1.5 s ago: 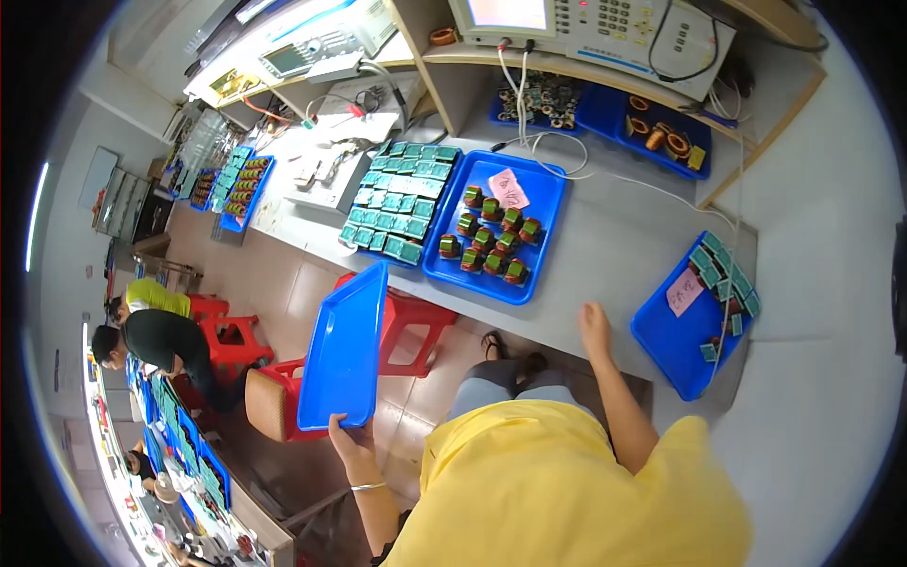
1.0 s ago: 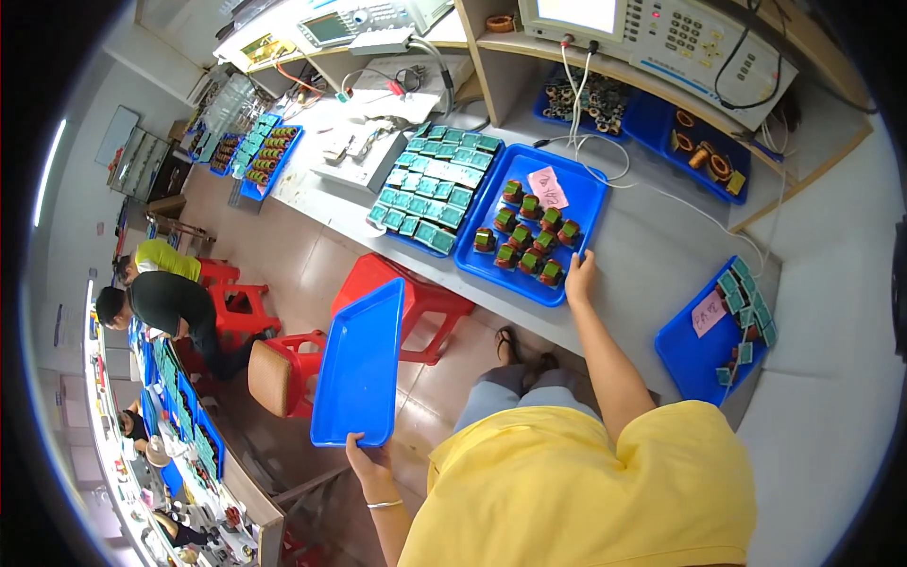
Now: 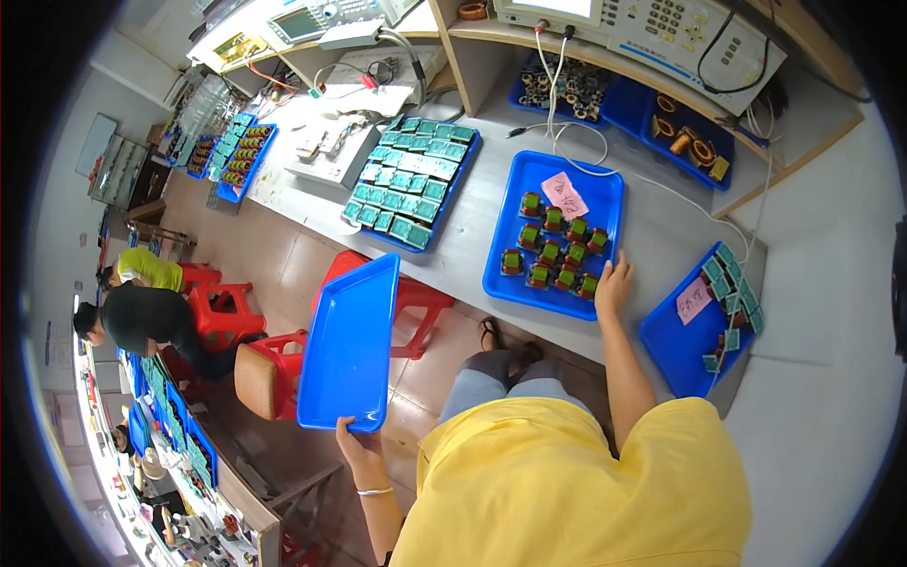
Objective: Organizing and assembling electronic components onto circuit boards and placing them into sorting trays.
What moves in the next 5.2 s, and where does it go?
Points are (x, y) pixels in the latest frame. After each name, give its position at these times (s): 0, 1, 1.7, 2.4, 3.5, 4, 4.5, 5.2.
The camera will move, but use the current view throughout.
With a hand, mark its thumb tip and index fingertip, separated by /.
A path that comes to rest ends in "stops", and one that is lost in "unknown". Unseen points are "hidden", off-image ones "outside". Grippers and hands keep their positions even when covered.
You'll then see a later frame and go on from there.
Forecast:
empty blue plastic tray: (350, 344) (383, 314) (654, 272) (617, 190) (544, 216) (634, 212) (482, 225) (405, 178)
blue tray of copper coils with pink label: (556, 235) (552, 237) (552, 237) (506, 282) (469, 313) (483, 301) (480, 345) (482, 307)
white test leads with alligator clips: (577, 145) (577, 145) (577, 145) (577, 145) (486, 126) (529, 159) stops
left hand: (350, 416)/(348, 400) (379, 394)/(376, 374) (523, 308)/(526, 300) (447, 331)/(448, 332) (425, 345)/(447, 351) (427, 345)/(452, 350) (426, 344)/(452, 347) (432, 345)/(459, 349)
right hand: (607, 260)/(618, 253) (613, 259)/(609, 254) (692, 314)/(688, 299) (597, 218)/(600, 211) (586, 273)/(572, 279) (650, 269)/(635, 265) (549, 270)/(546, 283) (542, 232)/(547, 231)

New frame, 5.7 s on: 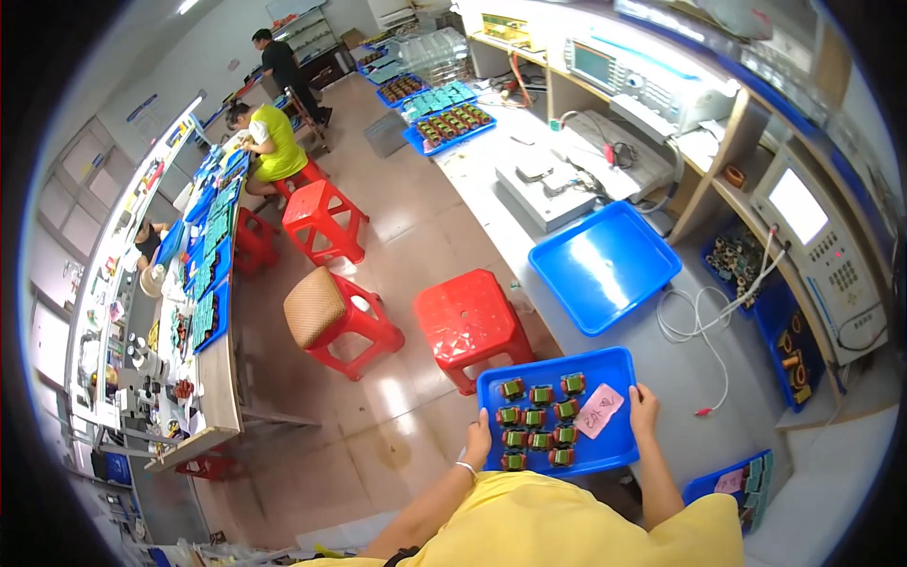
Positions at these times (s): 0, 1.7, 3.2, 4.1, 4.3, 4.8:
blue tray of copper coils with pink label: (558, 414) (426, 213) (481, 161) stops
left hand: (479, 412)/(485, 429) (411, 183)/(414, 182) (439, 126)/(442, 127) (309, 344)/(313, 350) (286, 348)/(290, 354) (219, 383)/(222, 383)
right hand: (629, 388)/(632, 385) (463, 247)/(460, 251) (461, 195)/(462, 202) (382, 245)/(385, 249) (371, 261)/(373, 264) (273, 312)/(275, 314)

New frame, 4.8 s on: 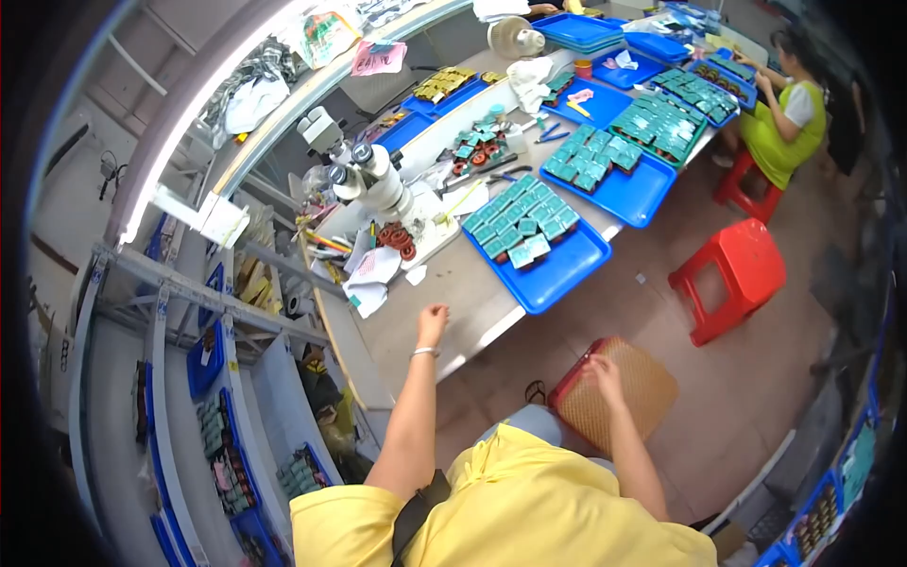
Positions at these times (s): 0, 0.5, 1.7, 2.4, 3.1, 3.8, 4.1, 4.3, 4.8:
blue tray of green circuit boards: (534, 241) (538, 241) (569, 285) (563, 550) outside outside outside outside outside
left hand: (445, 308)/(450, 309) (383, 277)/(385, 278) (507, 244)/(510, 249) (607, 439)/(599, 442) outside outside outside outside (469, 512)/(467, 506)
right hand: (594, 361)/(592, 358) (568, 305)/(574, 299) (609, 325)/(603, 337) outside outside outside outside outside outside

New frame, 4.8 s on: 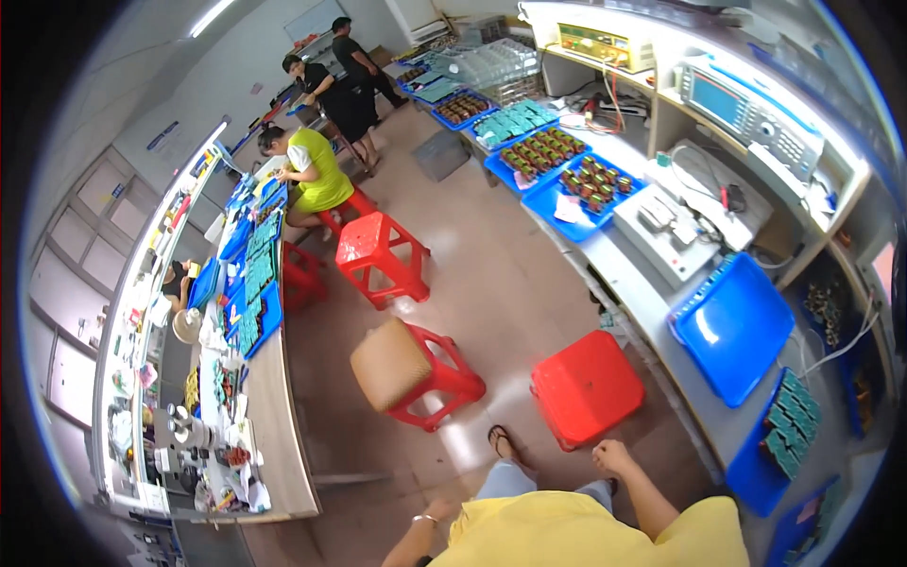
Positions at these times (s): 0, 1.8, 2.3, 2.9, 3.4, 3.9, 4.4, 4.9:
pink handwritten note: hidden hidden hidden (290, 310) (224, 298) (230, 297) (235, 298) (237, 300)
bundle of paper slips with blue binder clip: hidden (156, 317) (156, 317) (156, 310) (200, 291) (205, 295) stops
left hand: (455, 508)/(453, 509) (319, 373)/(324, 378) (193, 348)/(195, 349) (158, 317)/(161, 321) (197, 311)/(195, 300) (203, 319)/(196, 304) (207, 315)/(198, 305) (213, 318)/(204, 310)

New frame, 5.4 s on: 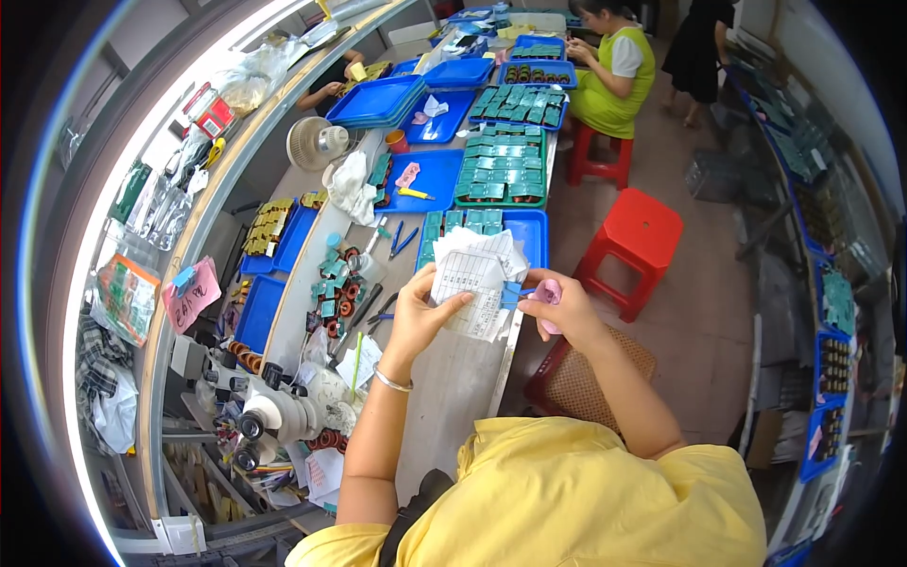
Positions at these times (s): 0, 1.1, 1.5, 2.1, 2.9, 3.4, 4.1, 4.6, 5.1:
pink handwritten note: (548, 295) (301, 177) (406, 224) (570, 305) (735, 558) outside hidden hidden hidden
bundle of paper slips with blue binder clip: (482, 266) (261, 219) (279, 139) (289, 122) hidden hidden hidden hidden hidden
white printed paper slip: (472, 295) (342, 338) (359, 353) (536, 328) (746, 561) hidden outside hidden hidden
left hand: (471, 298)/(467, 280) (337, 352)/(344, 344) (348, 357)/(351, 346) (528, 324)/(535, 322) (739, 560)/(734, 555) outside outside outside outside
right hand: (518, 305)/(519, 284) (308, 177)/(293, 169) (305, 93)/(292, 84) (576, 297)/(569, 293) (724, 566)/(729, 557) outside outside outside outside

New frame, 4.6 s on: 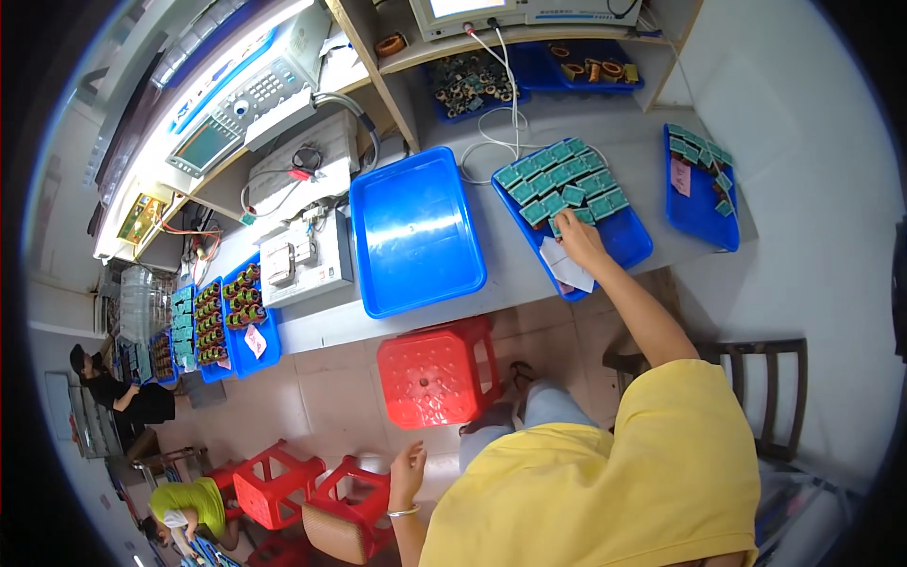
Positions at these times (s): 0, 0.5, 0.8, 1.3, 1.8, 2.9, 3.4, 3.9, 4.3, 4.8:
left hand: (423, 453)/(421, 443) (427, 455)/(424, 446) (431, 455)/(426, 447) (432, 488)/(431, 482) (412, 564)/(411, 558) (234, 493)/(236, 490) (187, 466)/(188, 464) (173, 459)/(173, 456) (167, 452)/(167, 449) (161, 443)/(163, 442)
right hand: (564, 240)/(559, 222) (574, 242)/(560, 224) (575, 241)/(555, 226) (452, 458)/(455, 456) outside (175, 498)/(177, 492) (99, 418)/(102, 422) (107, 444)/(108, 446) (112, 468)/(118, 471) (104, 458)/(107, 462)

